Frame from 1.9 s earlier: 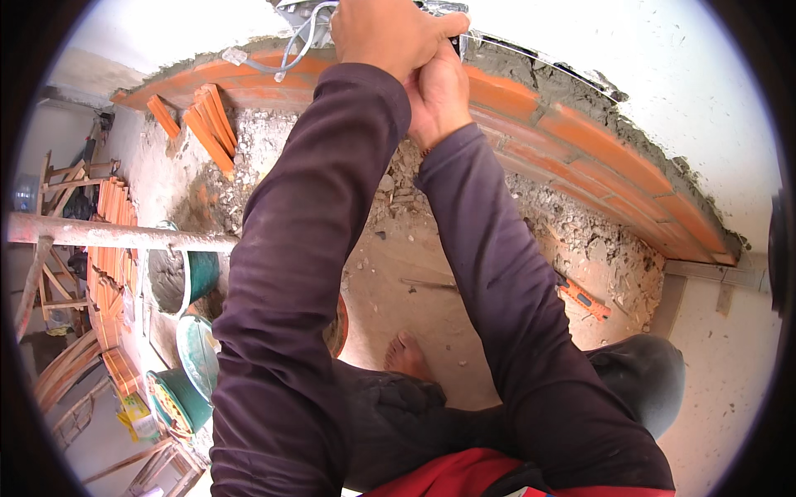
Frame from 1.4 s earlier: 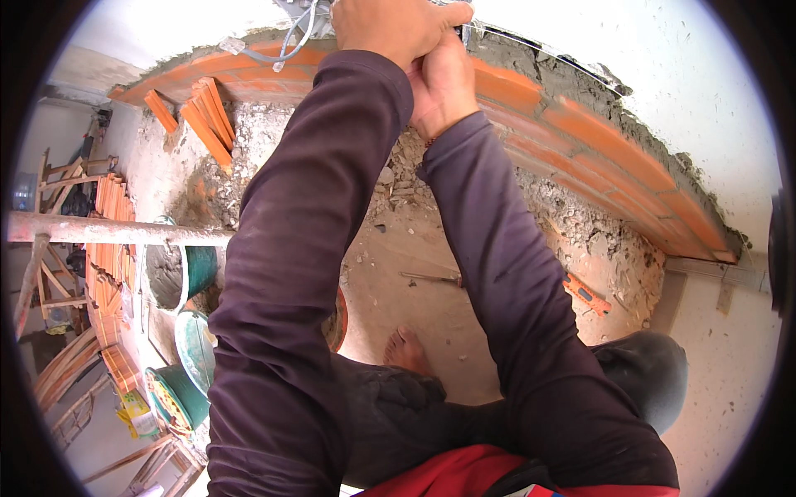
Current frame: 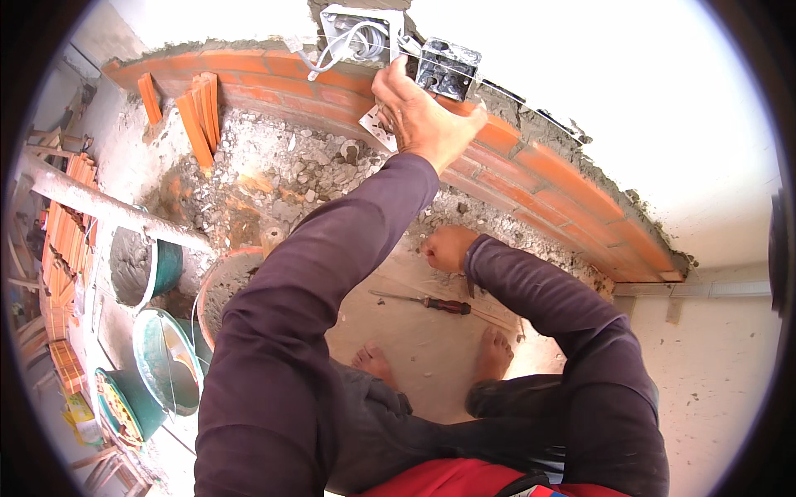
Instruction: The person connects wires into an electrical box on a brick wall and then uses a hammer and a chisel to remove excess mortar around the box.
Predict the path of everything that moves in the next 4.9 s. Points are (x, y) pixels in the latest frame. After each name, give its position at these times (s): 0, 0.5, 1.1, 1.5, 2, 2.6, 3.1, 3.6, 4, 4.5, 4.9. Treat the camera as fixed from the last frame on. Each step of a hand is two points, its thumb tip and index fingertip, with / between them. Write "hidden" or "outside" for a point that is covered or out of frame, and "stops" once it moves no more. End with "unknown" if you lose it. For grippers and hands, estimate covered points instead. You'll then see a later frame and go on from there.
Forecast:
black square electrical box: (446, 70) (447, 68) (419, 110) (391, 234) (381, 239) (369, 244) stops
steel chisel: hidden hidden hidden (293, 239) (293, 239) (293, 239) (293, 239) hidden hidden hidden (260, 216)
left hand: (473, 105)/(400, 59) (471, 93)/(409, 58) (431, 133)/(390, 96) (391, 256)/(373, 214) (396, 266)/(397, 230) (431, 316)/(429, 295) (338, 235)/(339, 221) (307, 249)/(299, 242) (282, 248)/(274, 248) (279, 253)/(274, 257) (270, 226)/(265, 224)
right hand: (431, 258)/(435, 257) (493, 271)/(497, 268) (489, 279)/(495, 277) (521, 268)/(524, 265) (545, 290)/(548, 287) (544, 295)/(547, 292) (517, 281)/(515, 282) (517, 293)/(520, 283) (511, 304)/(517, 291) (505, 305)/(511, 294) (507, 291)/(513, 286)

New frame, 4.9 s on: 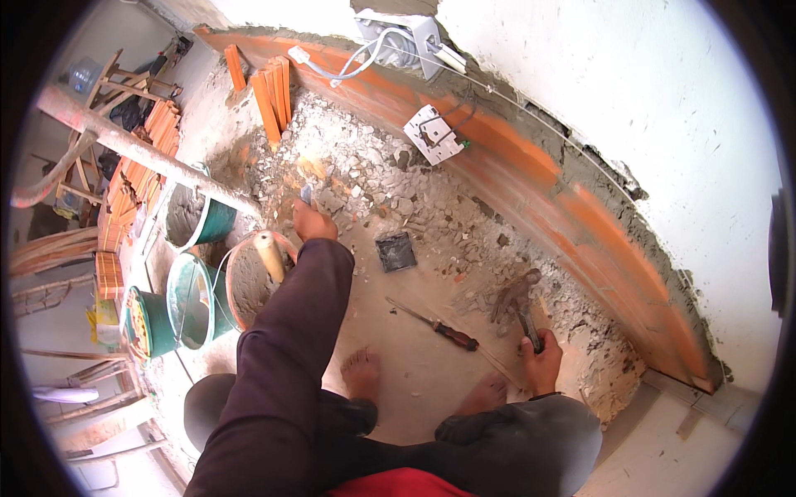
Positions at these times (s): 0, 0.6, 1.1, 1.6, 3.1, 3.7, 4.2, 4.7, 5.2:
claw hammer with orange and black handle: (529, 326) (518, 311) (621, 336) (641, 455) (496, 329) (567, 321) outside outside (580, 292)
steel chisel: (306, 199) (346, 168) (472, 212) (530, 133) (510, 124) (544, 100) (533, 109) (511, 99) (509, 86)
left hand: (314, 210)/(310, 208) (353, 168)/(350, 174) (473, 176)/(502, 195) (515, 85)/(542, 106) (509, 81)/(509, 95) (529, 70)/(534, 78) (524, 78)/(532, 88) (500, 67)/(505, 74) (504, 60)/(505, 67)
right hand: (526, 340)/(535, 336) (513, 331)/(517, 326) (595, 354)/(592, 337) (570, 461)/(620, 435) (464, 349)/(549, 342) (543, 345)/(582, 345) (458, 486)/(567, 413) outside/(481, 447) (538, 344)/(580, 326)

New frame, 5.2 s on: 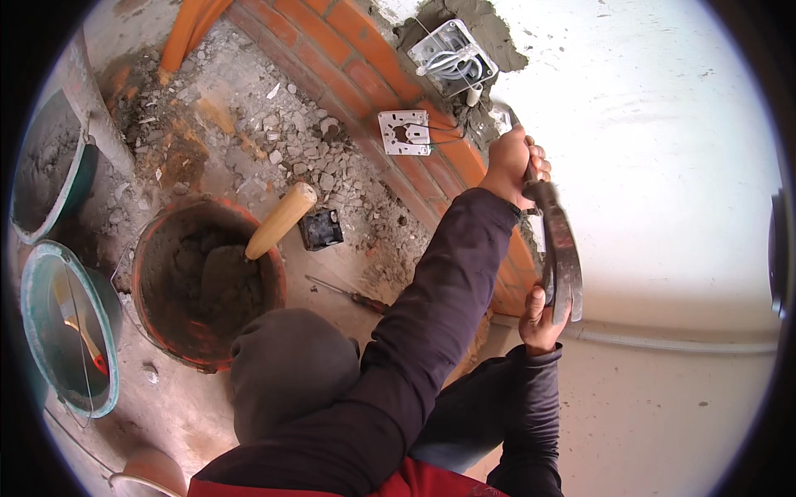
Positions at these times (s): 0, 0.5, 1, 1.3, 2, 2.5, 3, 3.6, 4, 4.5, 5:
claw hammer with orange and black handle: (555, 267) (582, 283) (614, 387) (605, 300) (594, 252) (643, 318) (631, 327) (602, 253) (603, 251) (597, 278) (588, 310)
steel chisel: (524, 152) (535, 148) (543, 147) (539, 140) (544, 137) (555, 135) (555, 135) (546, 130) (544, 128) (545, 150) (510, 154)
left hand: (515, 125)/(527, 140) (528, 126)/(535, 138) (531, 125)/(544, 138) (530, 126)/(540, 132) (532, 119)/(545, 124) (540, 121)/(555, 121) (549, 127)/(556, 122) (539, 123)/(550, 121) (540, 124)/(547, 118) (538, 132)/(551, 140) (505, 123)/(517, 139)
right hand: (539, 290)/(538, 282) (556, 302)/(544, 288) (589, 371)/(570, 324) (583, 318)/(552, 298) (592, 275)/(552, 284) (636, 338)/(591, 303) (577, 326)/(575, 294) (610, 276)/(560, 283) (608, 276)/(558, 278) (593, 301)/(551, 299) (569, 333)/(546, 309)

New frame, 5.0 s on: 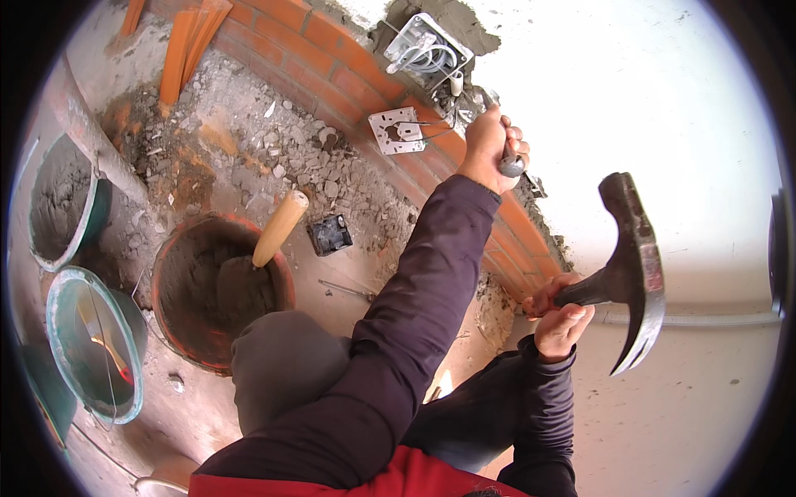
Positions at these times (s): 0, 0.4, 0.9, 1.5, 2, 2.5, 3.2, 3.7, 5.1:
claw hammer with orange and black handle: (597, 288) (586, 303) (534, 247) (638, 326) (640, 326) (581, 209) (627, 261) (655, 316) (576, 257)
steel chisel: (501, 137) (501, 140) (496, 130) (525, 112) (536, 110) (526, 100) (529, 103) (552, 155) (537, 141)
left hand: (491, 106)/(504, 120) (492, 107)/(504, 123) (491, 102)/(501, 117) (514, 94)/(527, 103) (529, 97)/(537, 97) (524, 93)/(532, 91) (525, 97)/(535, 95) (542, 131)/(560, 147) (534, 125)/(538, 135)
right hand: (576, 315)/(555, 292) (557, 327)/(545, 298) (522, 271)/(521, 269) (624, 335)/(575, 296) (615, 320)/(575, 270) (577, 231)/(539, 253) (597, 280)/(555, 258) (652, 341)/(595, 296) (553, 281)/(533, 292)

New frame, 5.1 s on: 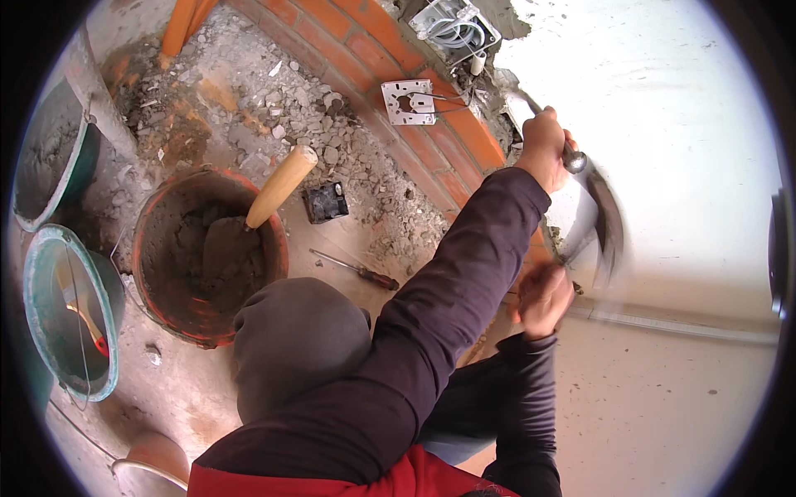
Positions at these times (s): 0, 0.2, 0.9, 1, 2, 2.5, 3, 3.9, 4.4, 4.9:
claw hammer with orange and black handle: (580, 246) (586, 245) (586, 228) (594, 229) (678, 326) (645, 282) (589, 222) (559, 242) (594, 266) (637, 318)
steel chisel: (550, 130) (545, 124) (544, 114) (545, 115) (559, 115) (557, 112) (540, 110) (523, 133) (535, 132) (540, 130)
left hand: (548, 115)/(552, 124) (543, 107)/(551, 116) (549, 107)/(554, 109) (549, 107)/(553, 107) (561, 108)/(569, 105) (556, 105)/(565, 103) (548, 103)/(555, 104) (533, 118)/(539, 124) (542, 121)/(548, 126) (545, 118)/(557, 124)
right hand: (557, 267)/(533, 278) (584, 280)/(545, 281) (580, 258)/(543, 270) (597, 265)/(552, 272) (669, 310)/(618, 275) (635, 289)/(593, 258) (592, 250)/(558, 257) (560, 275)/(526, 283) (602, 293)/(554, 282) (624, 332)/(581, 294)

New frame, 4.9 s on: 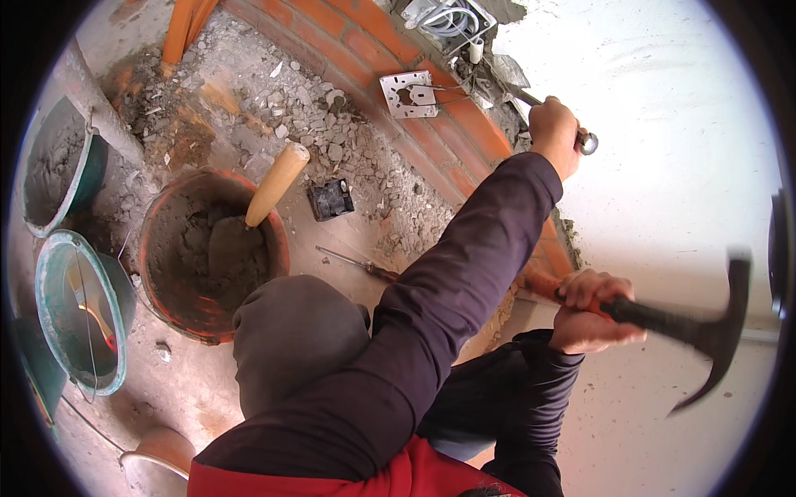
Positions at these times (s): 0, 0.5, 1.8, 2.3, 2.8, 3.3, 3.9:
claw hammer with orange and black handle: (655, 321) (624, 290) (648, 324) (652, 289) (614, 287) (593, 211) (645, 281)
steel chisel: (552, 118) (559, 117) (559, 102) (555, 119) (551, 111) (539, 96) (547, 96)
left hand: (557, 105)/(570, 112) (560, 107)/(566, 110) (553, 90)/(564, 96) (554, 99)/(561, 108) (548, 95)/(552, 103) (547, 87)/(550, 91) (552, 87)/(556, 89)
right hand: (641, 335)/(597, 293) (606, 281)/(570, 270) (632, 292)/(586, 265) (657, 310)/(602, 279) (589, 285)/(557, 278) (609, 251)/(557, 251) (639, 305)/(586, 268)

